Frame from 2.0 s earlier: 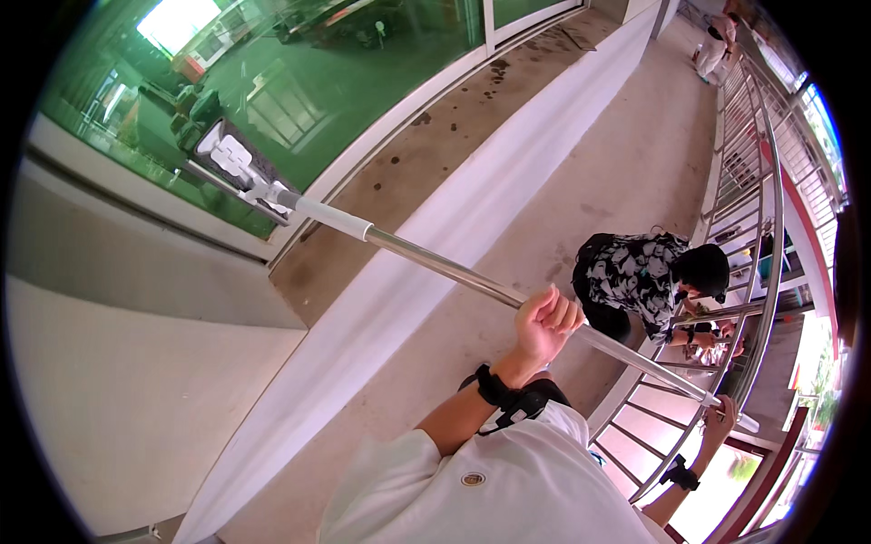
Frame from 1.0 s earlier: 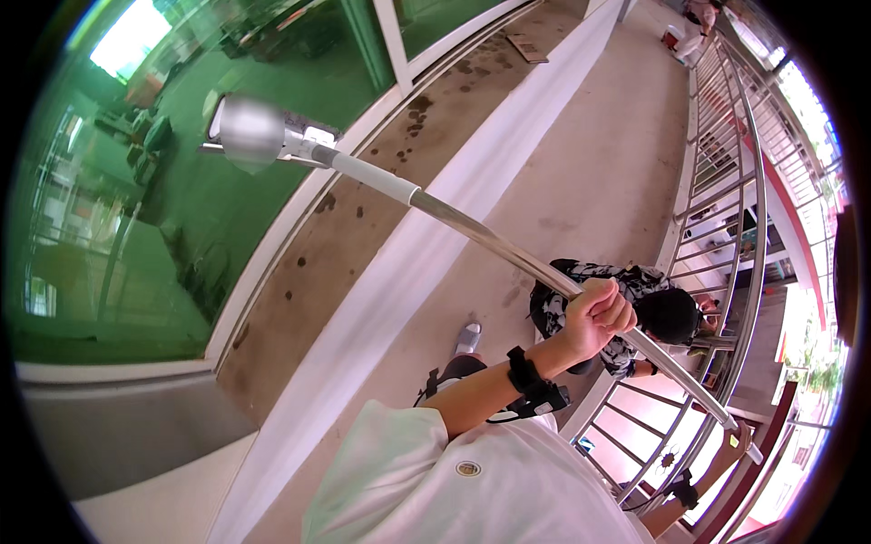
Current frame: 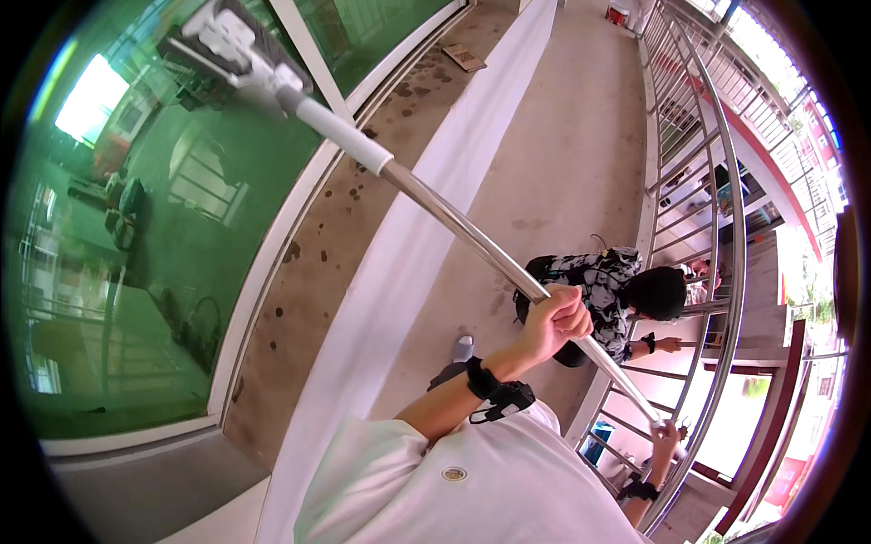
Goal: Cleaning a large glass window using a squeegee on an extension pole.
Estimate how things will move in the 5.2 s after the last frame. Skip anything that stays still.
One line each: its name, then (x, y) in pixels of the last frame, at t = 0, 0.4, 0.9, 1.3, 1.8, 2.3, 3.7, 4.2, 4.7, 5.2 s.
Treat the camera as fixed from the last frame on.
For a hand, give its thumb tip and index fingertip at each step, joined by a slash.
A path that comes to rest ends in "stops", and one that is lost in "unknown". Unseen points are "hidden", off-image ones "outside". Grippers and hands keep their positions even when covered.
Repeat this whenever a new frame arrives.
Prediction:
squeegee on metal extension pole: (538, 294) (562, 301) (600, 250) (598, 243) (581, 219) (520, 257) (493, 430) (413, 442) (362, 456) (366, 459)
smartphone showing QR code: (463, 57) (463, 57) (463, 57) (463, 57) (444, 50) (452, 48) (356, 485) (365, 472) (364, 467) (357, 482)
left hand: (575, 282)/(555, 313) (613, 321)/(588, 343) (512, 115)/(508, 127) (476, 52)/(441, 50) (466, 60)/(457, 66) (458, 50)/(454, 57) (358, 487)/(366, 467) (360, 466)/(370, 456) (353, 469)/(356, 457) (351, 486)/(349, 470)
right hand: (654, 427)/(663, 421) (590, 441)/(595, 446) (576, 399)/(580, 413) (559, 370)/(562, 384) (557, 348)/(561, 359) (521, 354)/(525, 358) (529, 441)/(541, 433) (448, 444)/(453, 438) (375, 453)/(375, 443) (356, 484)/(350, 473)

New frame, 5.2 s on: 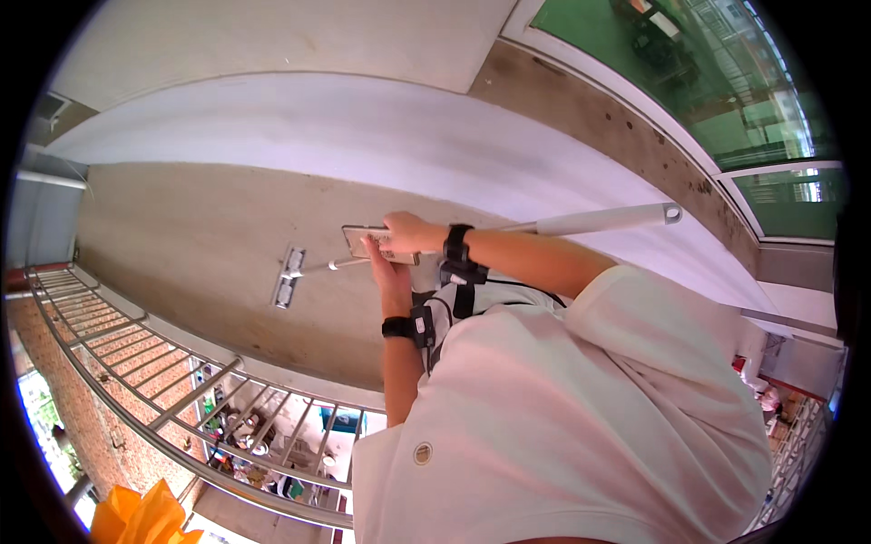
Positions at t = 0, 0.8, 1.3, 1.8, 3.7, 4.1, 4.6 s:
squeegee on metal extension pole: (429, 245) (272, 236) (258, 239) (235, 248) (397, 126) (336, 117) (171, 75)
smartphone showing QR code: (380, 243) (509, 250) (507, 310) (508, 316) hidden hidden hidden
left hand: (365, 236)/(383, 223) (281, 208)/(280, 207) (264, 220)/(261, 218) (241, 232)/(240, 230) (380, 118)/(375, 118) (368, 97)/(367, 97) (225, 55)/(228, 53)
right hand: (384, 244)/(392, 229) (524, 268)/(520, 246) (522, 311)/(509, 298) (524, 313)/(508, 305) (509, 87)/(494, 47) (498, 107)/(509, 102) (348, 101)/(359, 103)

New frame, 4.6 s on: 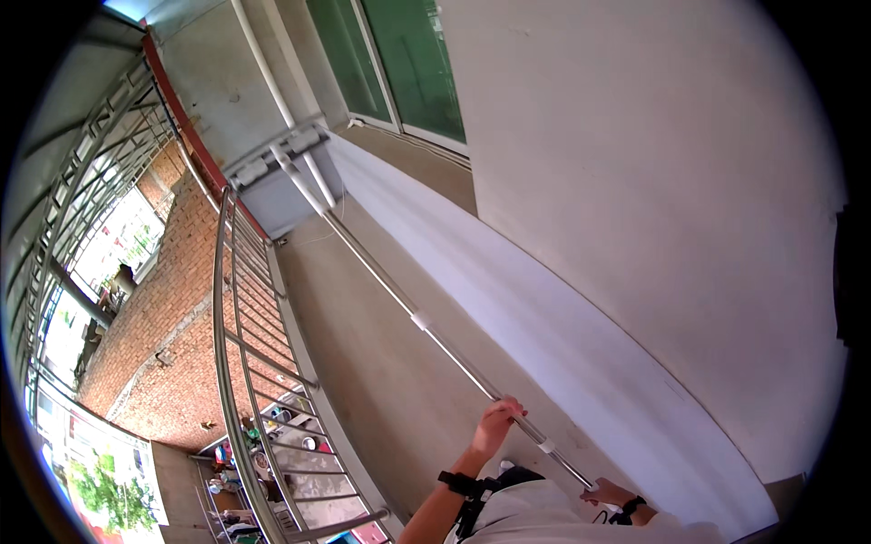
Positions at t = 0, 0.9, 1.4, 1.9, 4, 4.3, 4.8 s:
squeegee on metal extension pole: (422, 322) (450, 205) (466, 178) (449, 166) (355, 73) (406, 117) (360, 48)
left hand: (508, 407)/(513, 408) (402, 287)/(401, 291) (373, 230)/(368, 229) (363, 213)/(358, 214) (335, 106)/(341, 92) (349, 184)/(356, 183) (347, 91)/(353, 95)
right hand: (581, 496)/(587, 498) (417, 414)/(422, 422) (373, 342)/(378, 345) (351, 298)/(352, 303) (324, 212)/(320, 221) (364, 255)/(361, 260) (341, 197)/(330, 212)

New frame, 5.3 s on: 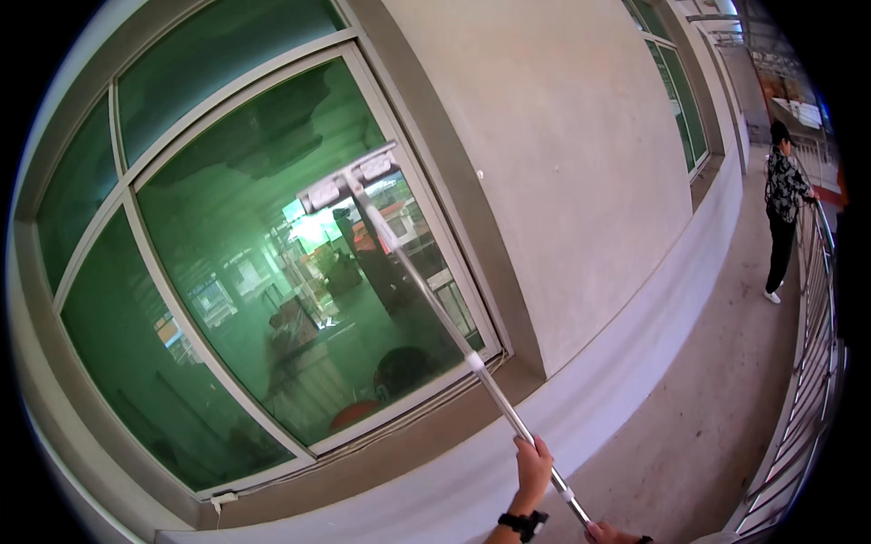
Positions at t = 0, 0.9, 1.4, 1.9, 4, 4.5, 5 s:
squeegee on metal extension pole: (475, 362) (438, 276) (481, 371) (417, 331) (307, 417) (350, 445) (369, 476)
left hand: (541, 430)/(533, 434) (485, 331)/(477, 339) (553, 437)/(546, 443) (490, 396)/(487, 403) (356, 494)/(357, 497) (376, 525)/(375, 528) outside
right hand: (587, 514)/(592, 534) (561, 456)/(570, 485) (605, 511)/(607, 530) (564, 488)/(572, 506) outside outside outside

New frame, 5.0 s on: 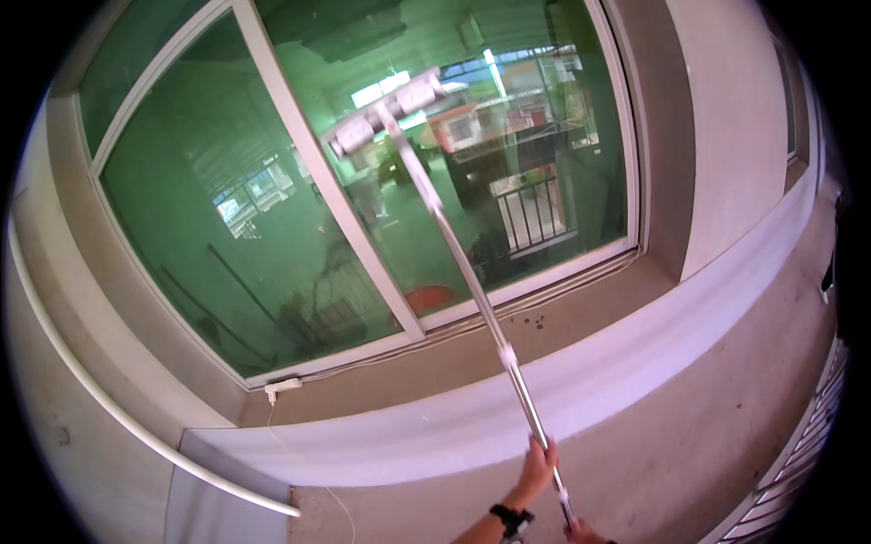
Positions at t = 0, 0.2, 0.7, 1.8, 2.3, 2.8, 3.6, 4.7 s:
squeegee on metal extension pole: (506, 354) (440, 220) (536, 372) (424, 235) (560, 428) (531, 289) (546, 457) (613, 352)
left hand: (556, 438)/(547, 441) (490, 293)/(485, 301) (574, 450)/(568, 453) (477, 322)/(476, 331) (608, 493)/(601, 498) (590, 400)/(586, 407) (593, 524)/(589, 527) (664, 440)/(660, 442)
right hand: (570, 517)/(569, 532) (534, 429)/(533, 454) (594, 537)/(599, 537) (523, 456)/(519, 481) outside (605, 494)/(593, 502) outside (655, 543)/outside

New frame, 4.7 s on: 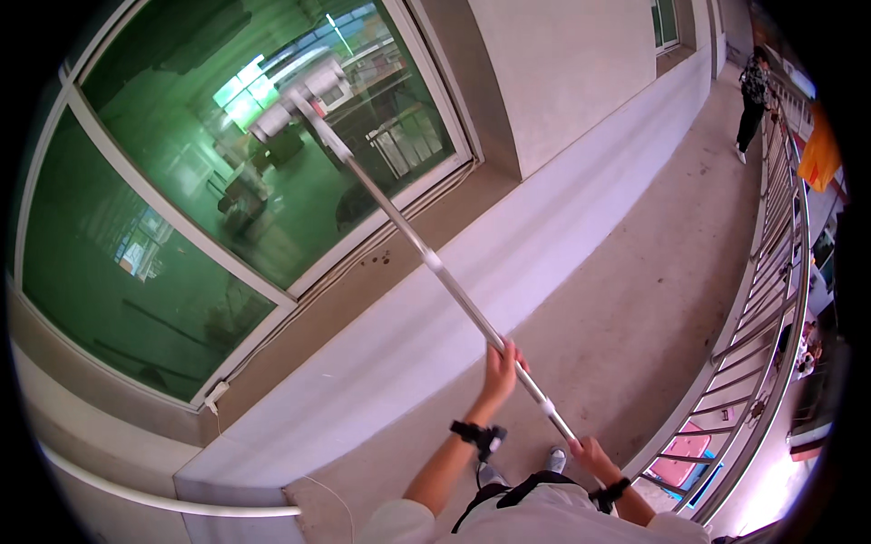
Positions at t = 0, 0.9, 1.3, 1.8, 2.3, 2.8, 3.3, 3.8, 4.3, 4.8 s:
squeegee on metal extension pole: (435, 265) (467, 142) (505, 229) (522, 267) (534, 262) (541, 254) (569, 233) (550, 220) (450, 268) (466, 250)
left hand: (514, 337)/(513, 340) (540, 197)/(539, 202) (587, 267)/(582, 268) (599, 304)/(596, 305) (610, 300)/(608, 305) (616, 298)/(614, 302) (642, 264)/(638, 265) (632, 243)/(622, 238) (513, 259)/(516, 262) (534, 243)/(531, 247)
right hand: (572, 442)/(582, 451) (594, 320)/(600, 341) (635, 364)/(641, 381) (650, 380)/(656, 398) (661, 386)/(668, 401) (670, 384)/(678, 398) (707, 345)/(717, 355) (727, 298)/(738, 300) (660, 280)/(678, 277) (682, 271)/(702, 269)

